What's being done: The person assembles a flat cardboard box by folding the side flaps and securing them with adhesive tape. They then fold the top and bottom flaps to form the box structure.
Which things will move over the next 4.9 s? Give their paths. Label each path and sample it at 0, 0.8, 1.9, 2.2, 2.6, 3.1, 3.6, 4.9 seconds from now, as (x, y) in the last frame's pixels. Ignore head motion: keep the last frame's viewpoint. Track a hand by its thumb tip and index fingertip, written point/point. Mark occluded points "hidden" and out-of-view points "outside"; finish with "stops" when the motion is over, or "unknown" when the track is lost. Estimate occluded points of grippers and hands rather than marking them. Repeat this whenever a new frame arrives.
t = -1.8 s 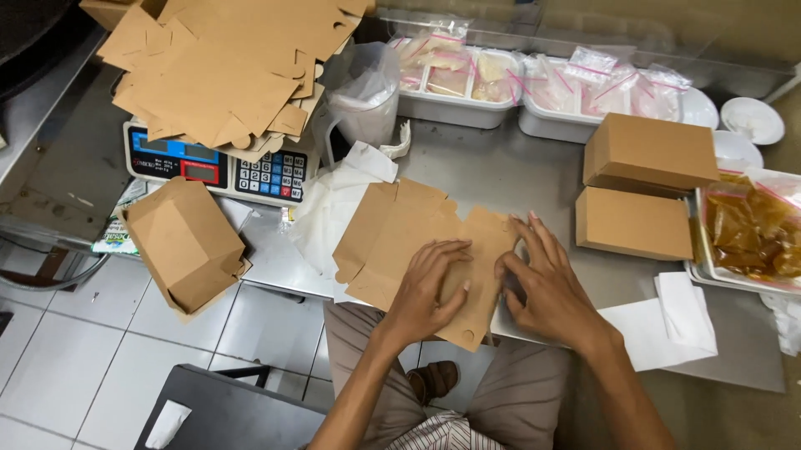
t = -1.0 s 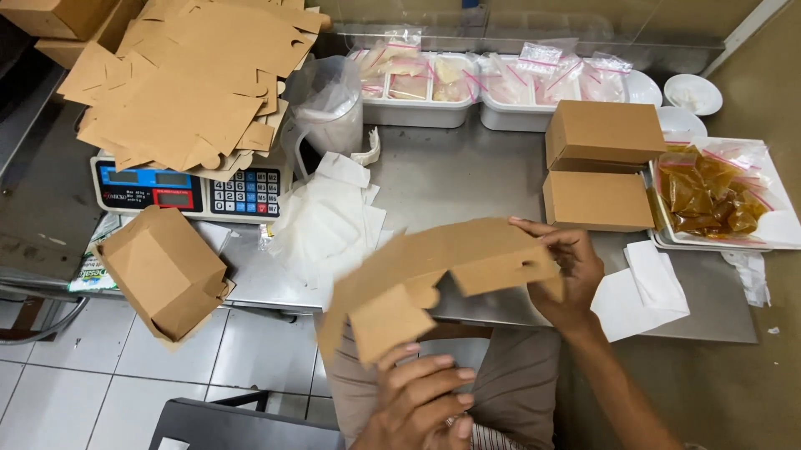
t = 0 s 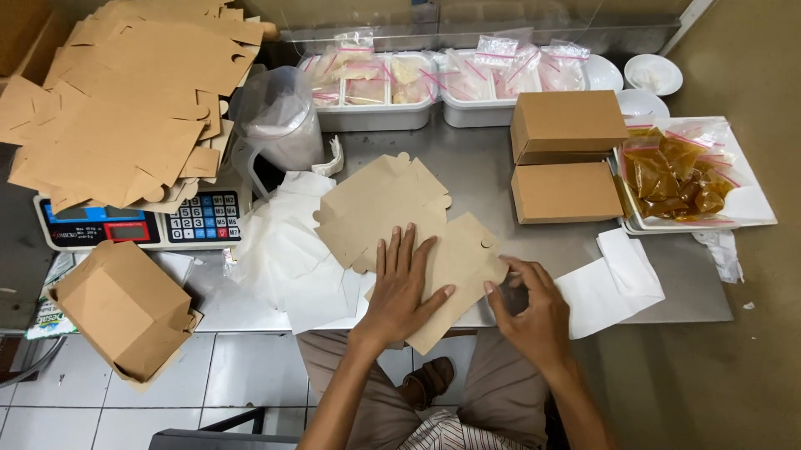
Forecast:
left hand: (457, 288)/(436, 240) (484, 294)/(438, 234) unknown
right hand: (490, 286)/(502, 263) (504, 297)/(500, 284) (488, 275)/(496, 273) (491, 284)/(493, 274) (491, 290)/(494, 275) (498, 304)/(494, 276) (490, 288)/(495, 276) (489, 278)/(493, 280)

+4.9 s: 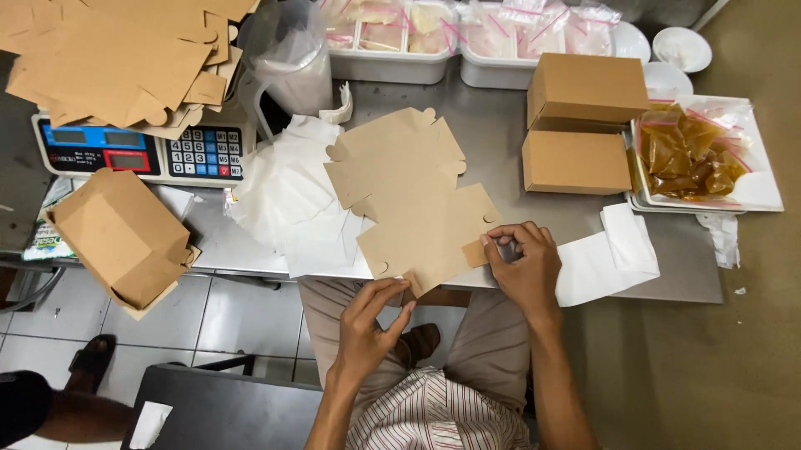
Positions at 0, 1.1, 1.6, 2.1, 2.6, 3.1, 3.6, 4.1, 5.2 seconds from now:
flat brown cardboard box blank: (412, 198) (426, 154) stops
left hand: (411, 303)/(407, 284) (407, 221)/(410, 204) (416, 240)/(415, 198) (414, 249)/(414, 199) (407, 234)/(409, 198) (407, 228)/(413, 199) (413, 244)/(414, 201) (414, 239)/(415, 200) (412, 254)/(419, 228)
right hand: (486, 237)/(489, 240) (428, 237)/(435, 192) (425, 239)/(433, 198) (423, 239)/(431, 198) (423, 238)/(432, 198) (423, 238)/(431, 199) (423, 238)/(431, 199) (423, 237)/(432, 200) (507, 236)/(473, 202)

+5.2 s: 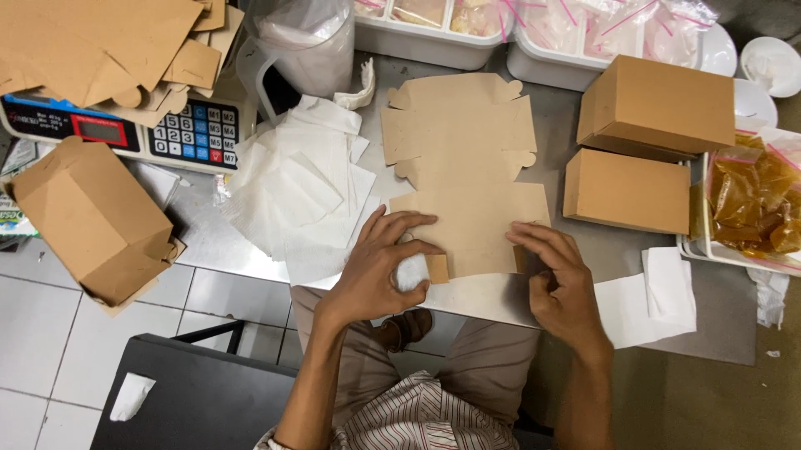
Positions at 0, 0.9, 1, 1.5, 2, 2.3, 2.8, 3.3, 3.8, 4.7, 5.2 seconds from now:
left hand: (429, 287)/(440, 257) (431, 248)/(424, 243) (433, 249)/(426, 243) (427, 244)/(420, 233) (484, 274)/(442, 220) (494, 301)/(495, 241) (503, 300)/(492, 242) (503, 299)/(491, 241) (502, 298)/(492, 240) (498, 299)/(484, 250) (497, 300)/(483, 251)
right hand: (540, 277)/(507, 234) (533, 238)/(541, 234) (531, 238)/(541, 236) (498, 246)/(516, 229) (492, 261)/(498, 240) (501, 268)/(498, 246) (508, 251)/(514, 250) (503, 242)/(511, 245) (501, 230)/(509, 235) (502, 255)/(504, 243) (504, 269)/(505, 247)

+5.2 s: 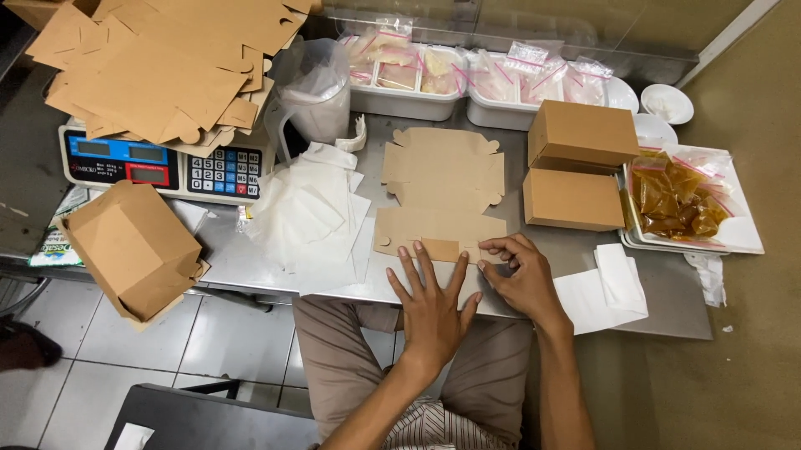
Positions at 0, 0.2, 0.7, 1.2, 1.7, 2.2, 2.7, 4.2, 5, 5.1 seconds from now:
left hand: (480, 295)/(464, 254) (480, 294)/(464, 251) (480, 289)/(465, 243) (479, 289)/(467, 243) (477, 290)/(465, 246) (398, 408)/(404, 415) (411, 412)/(409, 414) (486, 293)/(483, 250) (420, 274)/(396, 240) (422, 275)/(396, 237)
right hand: (483, 267)/(481, 248) (481, 262)/(479, 245) (480, 242)/(483, 234) (482, 250)/(481, 233) (481, 260)/(477, 237) (480, 251)/(478, 239) (480, 249)/(479, 238) (484, 256)/(480, 236) (483, 238)/(479, 233) (483, 233)/(475, 226)

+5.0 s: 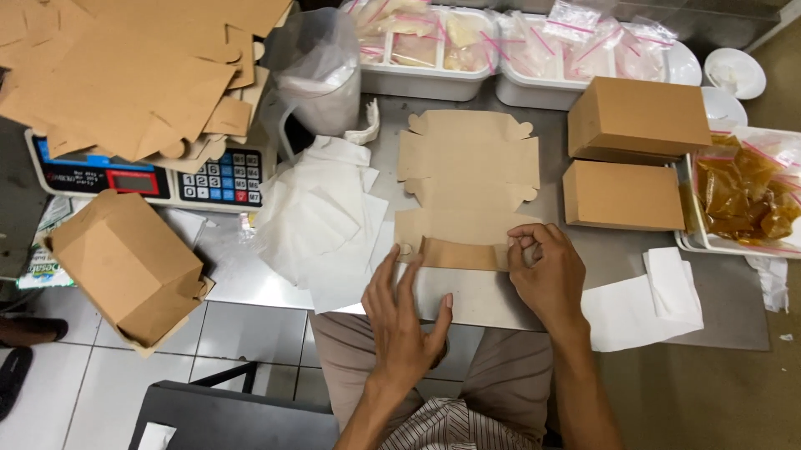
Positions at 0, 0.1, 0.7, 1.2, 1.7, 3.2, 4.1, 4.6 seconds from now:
left hand: (446, 295)/(418, 258) (449, 296)/(418, 253) (470, 299)/(461, 274) (451, 261)/(450, 235) (452, 275)/(452, 236) (450, 271)/(454, 235) (450, 246)/(452, 235) (475, 282)/(470, 264)
right hand: (515, 245)/(510, 239) (514, 239)/(505, 230) (467, 252)/(480, 217) (465, 250)/(481, 215) (467, 250)/(482, 215) (469, 250)/(482, 215) (470, 248)/(481, 217) (549, 263)/(544, 226)

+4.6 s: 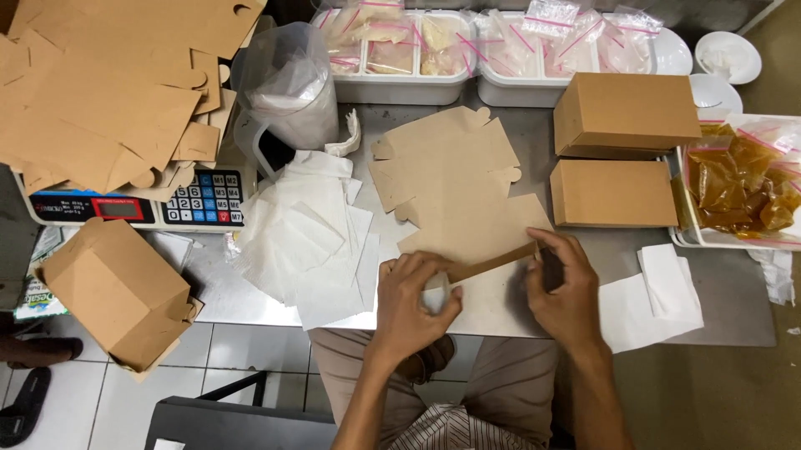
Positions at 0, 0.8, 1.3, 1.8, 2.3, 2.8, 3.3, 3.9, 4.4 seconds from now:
flat brown cardboard box blank: (458, 198) (467, 207) (459, 214) (453, 219) (457, 224) stops
left hand: (460, 291)/(455, 272) (460, 316)/(453, 323) (478, 311)/(454, 294) (476, 300)/(452, 263) (501, 338)/(498, 283) (511, 318)/(503, 274) (494, 291)/(500, 269) (498, 287)/(500, 262) (497, 288)/(498, 262)
right hand: (536, 267)/(528, 229) (563, 270)/(550, 244) (523, 264)/(549, 233) (503, 279)/(501, 254) (497, 298)/(492, 272) (512, 293)/(509, 268) (507, 285)/(513, 262) (516, 258)/(521, 249) (509, 241)/(522, 236)

